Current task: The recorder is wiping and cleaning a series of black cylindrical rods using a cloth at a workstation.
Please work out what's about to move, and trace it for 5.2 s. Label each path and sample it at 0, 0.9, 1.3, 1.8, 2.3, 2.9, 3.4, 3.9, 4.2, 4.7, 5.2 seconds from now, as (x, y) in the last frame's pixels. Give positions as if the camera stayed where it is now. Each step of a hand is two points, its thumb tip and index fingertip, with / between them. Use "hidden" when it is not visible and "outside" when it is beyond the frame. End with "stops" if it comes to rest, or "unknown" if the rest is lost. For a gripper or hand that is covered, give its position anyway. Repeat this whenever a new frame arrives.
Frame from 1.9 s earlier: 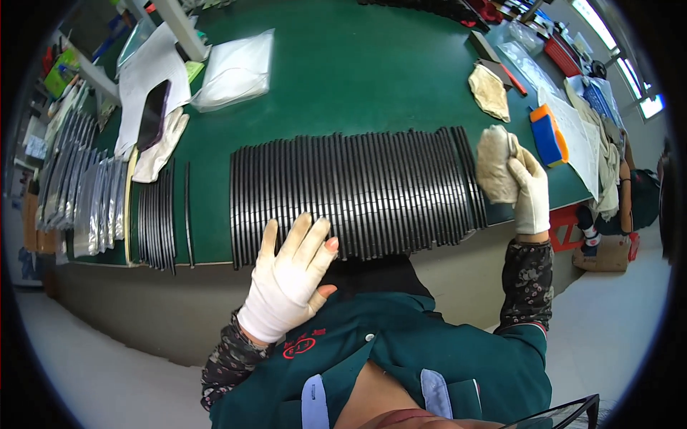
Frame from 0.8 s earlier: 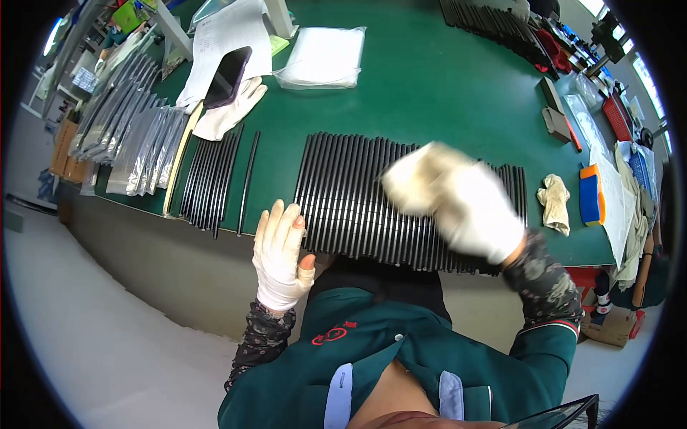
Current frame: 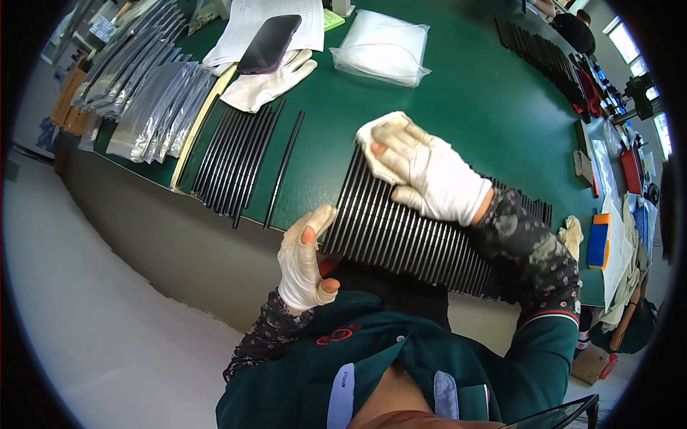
folded stained cloth: (384, 145) (413, 147) (392, 228) (432, 194) (406, 142) (384, 133) (386, 138) (395, 218) (398, 193) (358, 207) (365, 210)
large row of black rods: (429, 225) (429, 225) (429, 225) (429, 225) (429, 225) (429, 225) (429, 225) (429, 225) (429, 225) (440, 207) (441, 207)
left hand: (343, 291)/(304, 220) (340, 289)/(305, 223) (338, 284)/(310, 219) (368, 293)/(378, 235) (364, 291)/(371, 245) (357, 265)/(370, 247) (353, 265)/(365, 248) (359, 234)/(363, 167) (325, 201)/(354, 131) unknown
right hand: (388, 202)/(367, 150) (411, 220)/(390, 163) (403, 299)/(374, 248) (423, 262)/(412, 198) (400, 200)/(389, 142) (371, 204)/(361, 145) (373, 199)/(369, 136) (399, 291)/(374, 236) (389, 270)/(374, 202) (370, 278)/(338, 220) (373, 279)/(345, 212)

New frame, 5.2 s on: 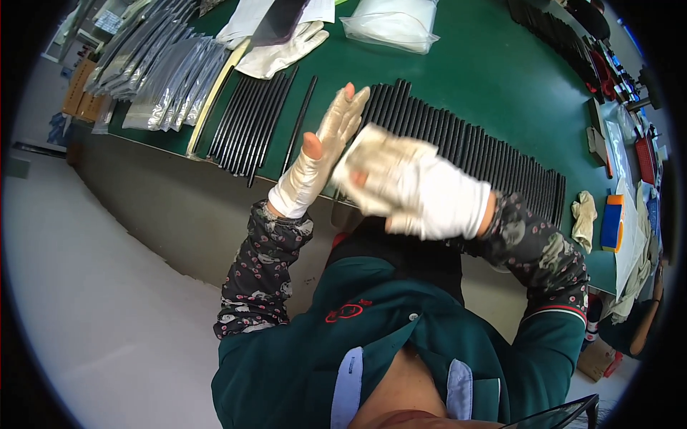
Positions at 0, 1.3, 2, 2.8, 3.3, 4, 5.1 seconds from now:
folded stained cloth: (376, 164) (396, 178) (408, 181) (446, 152) (499, 148) (484, 215) (555, 142)
large row of black rods: (453, 169) (451, 167) (461, 175) (463, 190) (475, 195) (462, 186) (462, 185)
left hand: (299, 139)/(354, 81) (392, 152)/(402, 98) (389, 154)/(398, 91) (384, 149)/(390, 90) (403, 160)/(408, 91) (439, 293)/(484, 269) (466, 300)/(513, 276)
right hand: (385, 237)/(356, 171) (402, 249)/(377, 194) (413, 213)/(403, 201) (430, 226)/(416, 166) (517, 149)/(498, 129) (478, 273)/(468, 225) (569, 140)/(556, 115)

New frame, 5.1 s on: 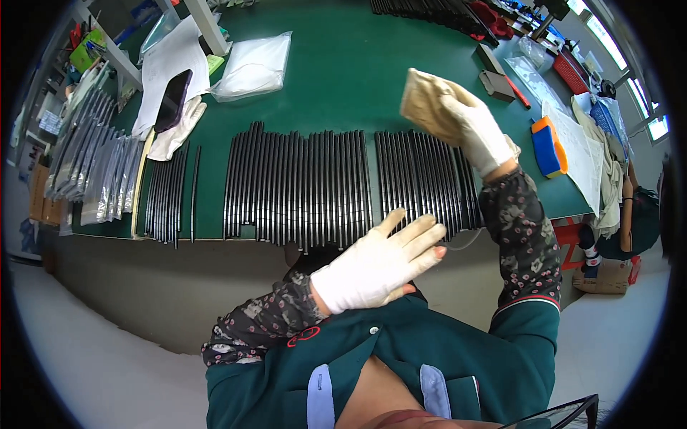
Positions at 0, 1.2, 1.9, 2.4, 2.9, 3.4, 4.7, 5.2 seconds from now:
folded stained cloth: (432, 105) (371, 167) (501, 128) (459, 205) (441, 187) (422, 173) (469, 161) (442, 176)
large row of black rods: (349, 188) (344, 196) (350, 185) (343, 191) (337, 197) (337, 199) (340, 186) (344, 193)
left hand: (404, 291)/(440, 249) (392, 271)/(409, 258) (469, 268)/(495, 220) (424, 294)/(457, 249) (412, 301)/(447, 261) (416, 294)/(449, 258) (427, 241)/(448, 201) (439, 151)/(460, 136)
right hand: (440, 95)/(425, 80) (349, 236)/(325, 181) (519, 115)/(506, 93) (455, 221)/(435, 189) (405, 245)/(379, 201) (382, 225)/(365, 179) (472, 159)/(472, 150) (441, 194)/(439, 182)

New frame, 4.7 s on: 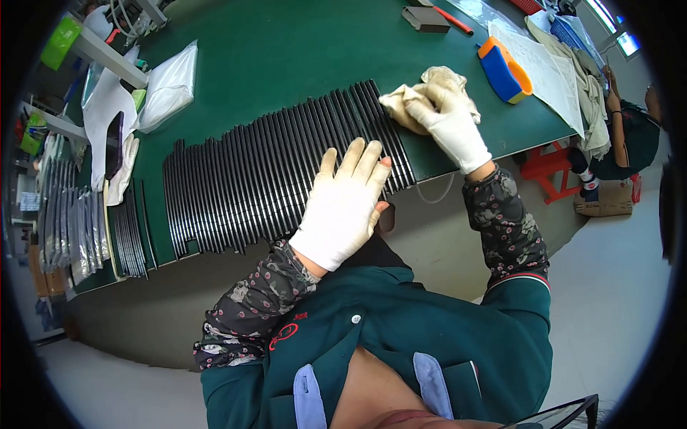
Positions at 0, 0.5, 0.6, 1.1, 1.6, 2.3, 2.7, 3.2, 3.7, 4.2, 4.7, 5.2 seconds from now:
folded stained cloth: (406, 107) (373, 132) (377, 134) (392, 231) (358, 262) (301, 145) (278, 200) (255, 206) (247, 195) (216, 235) (210, 206) (210, 149)
left hand: (378, 207)/(386, 158) (365, 107)/(385, 83) (374, 114)/(389, 94) (380, 126)/(395, 100) (386, 127)/(399, 99) (322, 130)/(331, 88) (318, 132)/(330, 94) (326, 130)/(333, 94) (283, 126)/(287, 82) (259, 144)/(260, 106) (261, 142)/(261, 104) (222, 140)/(222, 100)
right hand: (406, 104)/(408, 94) (378, 152)/(373, 140) (383, 156)/(376, 142) (414, 222)/(394, 213) (378, 251)/(358, 246) (318, 164)/(311, 155) (301, 208)/(282, 200) (270, 221)/(257, 211) (267, 199)/(249, 188) (239, 242)/(223, 240) (228, 223)/(211, 218) (211, 164)/(204, 153)

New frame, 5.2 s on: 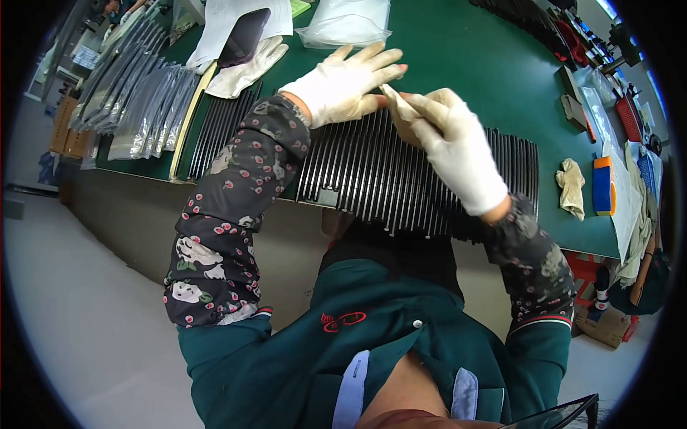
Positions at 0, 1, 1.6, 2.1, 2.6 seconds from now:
folded stained cloth: (404, 114) (329, 163) (299, 285) (323, 198) (494, 131)
left hand: (382, 105)/(403, 70) (373, 108)/(388, 83) (367, 107)/(383, 82) (362, 107)/(381, 81) (348, 108)/(370, 83)
right hand: (399, 128)/(391, 113) (333, 195)/(326, 181) (301, 271)/(311, 258) (339, 209)/(335, 198) (502, 148)/(504, 132)

